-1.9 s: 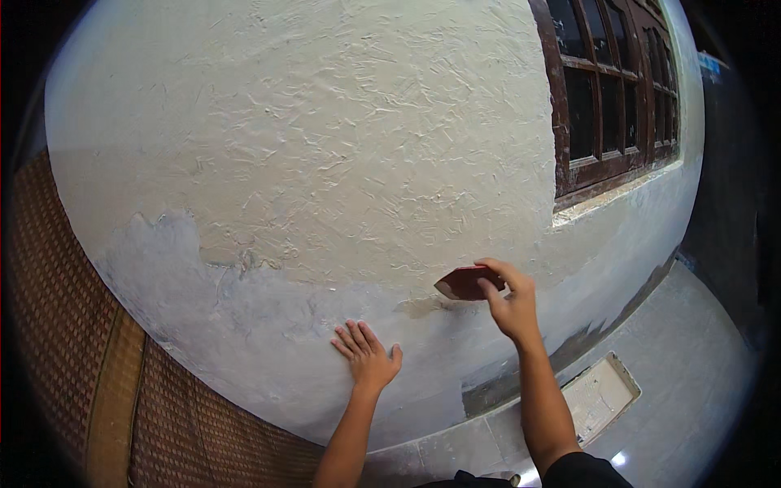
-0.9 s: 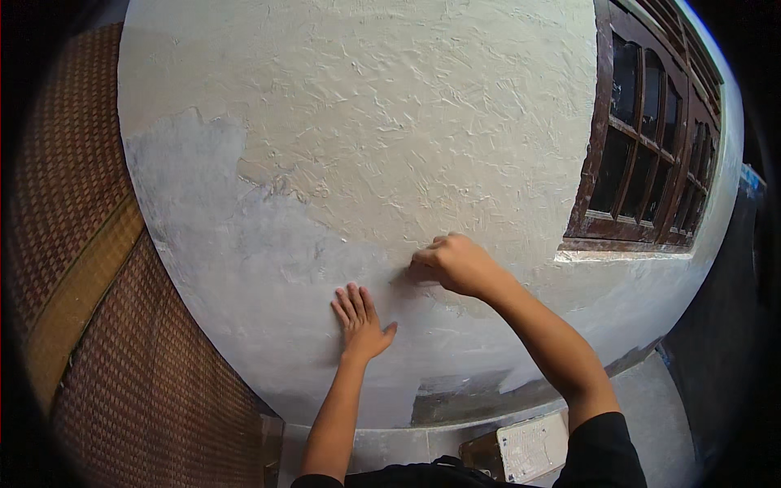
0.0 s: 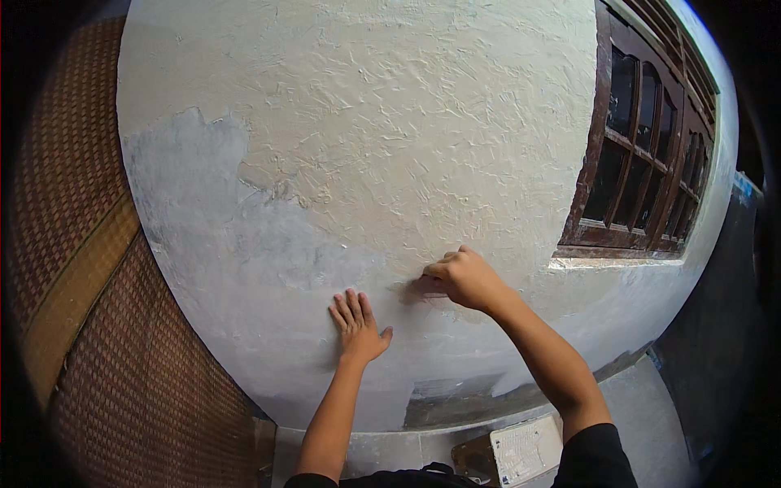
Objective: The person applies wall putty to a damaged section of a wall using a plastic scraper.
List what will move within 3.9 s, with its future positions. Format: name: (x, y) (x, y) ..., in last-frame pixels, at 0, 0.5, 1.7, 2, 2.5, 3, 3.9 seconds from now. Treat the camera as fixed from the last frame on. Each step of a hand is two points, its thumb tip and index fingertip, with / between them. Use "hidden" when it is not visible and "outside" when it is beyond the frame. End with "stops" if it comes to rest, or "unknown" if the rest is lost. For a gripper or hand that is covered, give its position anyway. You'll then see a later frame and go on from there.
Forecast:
red plastic scraper: (430, 284) (426, 276) (434, 277) (432, 278) (443, 271) (417, 287) (437, 273)
right hand: (430, 283)/(429, 276) (440, 274)/(428, 272) (437, 275)/(433, 270) (436, 275)/(432, 271) (446, 273)/(443, 267) (428, 283)/(424, 280) (444, 273)/(442, 265)

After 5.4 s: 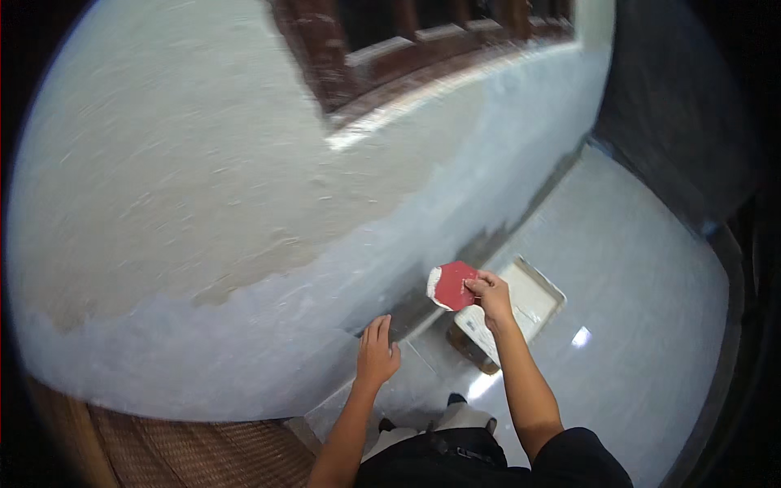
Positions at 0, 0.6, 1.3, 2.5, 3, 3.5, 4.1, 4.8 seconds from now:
red plastic scraper: (454, 285) (532, 325) (525, 301) (520, 302) (506, 320) (482, 325) (321, 322) (215, 323)
left hand: (394, 345)/(387, 317) (468, 373)/(471, 357) (474, 364)/(477, 350) (463, 376)/(466, 362) (455, 378)/(457, 364) (428, 370)/(427, 353) (305, 362)/(293, 340) (214, 357)/(192, 339)
right hand: (468, 280)/(468, 276) (538, 325)/(536, 325) (533, 296)/(535, 296) (524, 295)/(525, 296) (510, 313)/(512, 316) (490, 316)/(487, 316) (338, 322)/(340, 313) (221, 351)/(220, 358)

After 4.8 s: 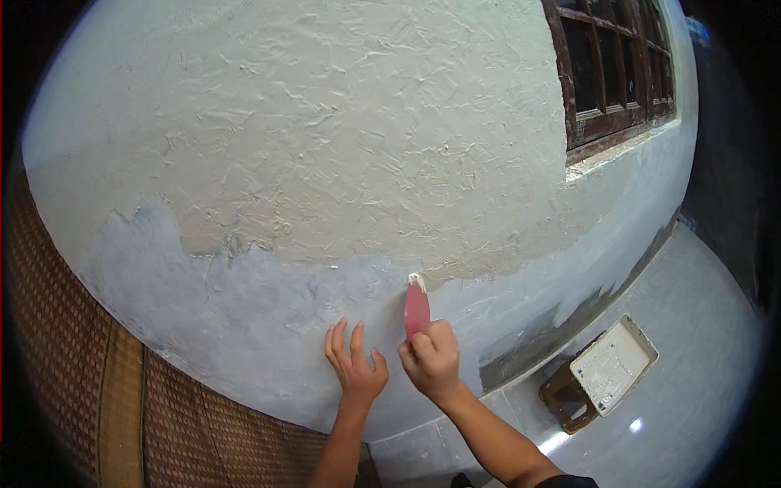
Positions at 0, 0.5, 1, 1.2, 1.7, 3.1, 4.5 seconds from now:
red plastic scraper: (416, 309) (389, 299) (384, 321) (409, 323) (428, 278) (452, 268) (437, 274)
left hand: (371, 351)/(360, 324) (341, 337)/(326, 314) (345, 341)/(323, 315) (358, 335)/(326, 309) unknown
right hand: (407, 341)/(414, 346) (358, 326)/(364, 328) (360, 351)/(366, 348) (410, 355)/(411, 349) (442, 277)/(441, 257) (463, 266)/(469, 249) (455, 268)/(460, 252)

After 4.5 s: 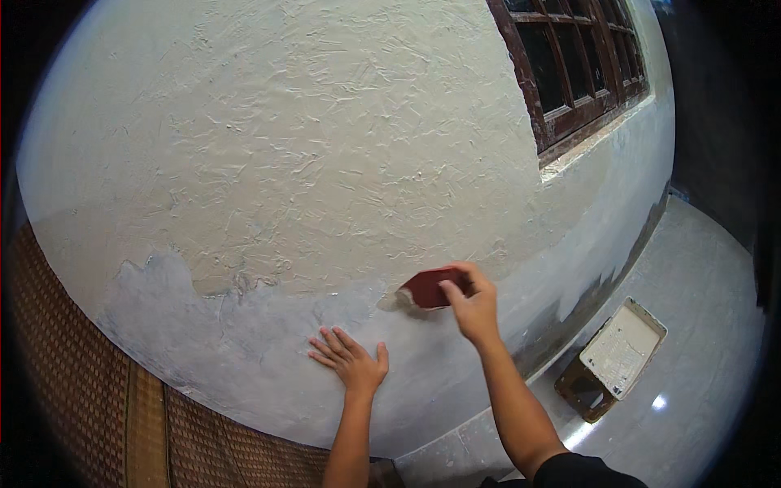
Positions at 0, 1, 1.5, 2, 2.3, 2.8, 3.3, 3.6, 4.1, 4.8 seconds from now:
red plastic scraper: (431, 288) (453, 273) (445, 272) (440, 276) (448, 273) (444, 286) (468, 282) (467, 272) (472, 265) (462, 279)
right hand: (447, 280)/(450, 265) (464, 269)/(467, 254) (457, 267)/(457, 250) (458, 267)/(457, 250) (461, 268)/(461, 250) (456, 280)/(456, 264) (482, 275)/(487, 260) (477, 269)/(480, 253) (485, 259)/(486, 243) (476, 272)/(477, 257)

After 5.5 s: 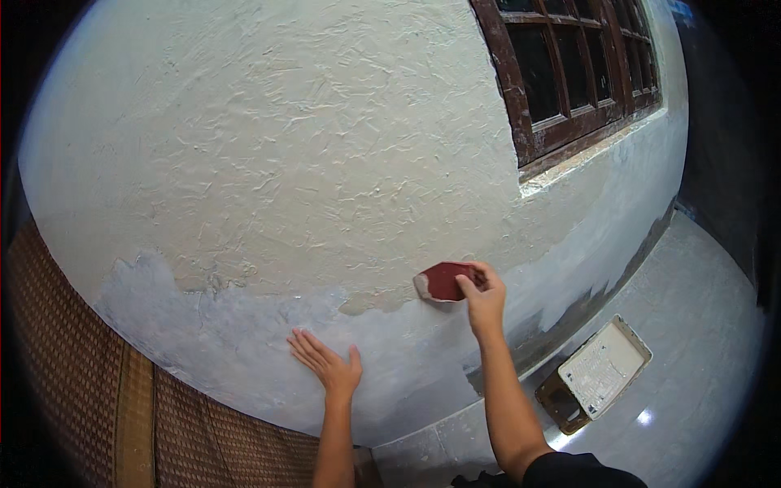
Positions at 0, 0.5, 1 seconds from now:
red plastic scraper: (444, 282) (548, 326) (605, 380)
left hand: (351, 347)/(303, 330) (502, 387)/(505, 361) (549, 420)/(556, 409)
right hand: (456, 279)/(462, 265) (560, 324)/(565, 317) (611, 379)/(613, 376)

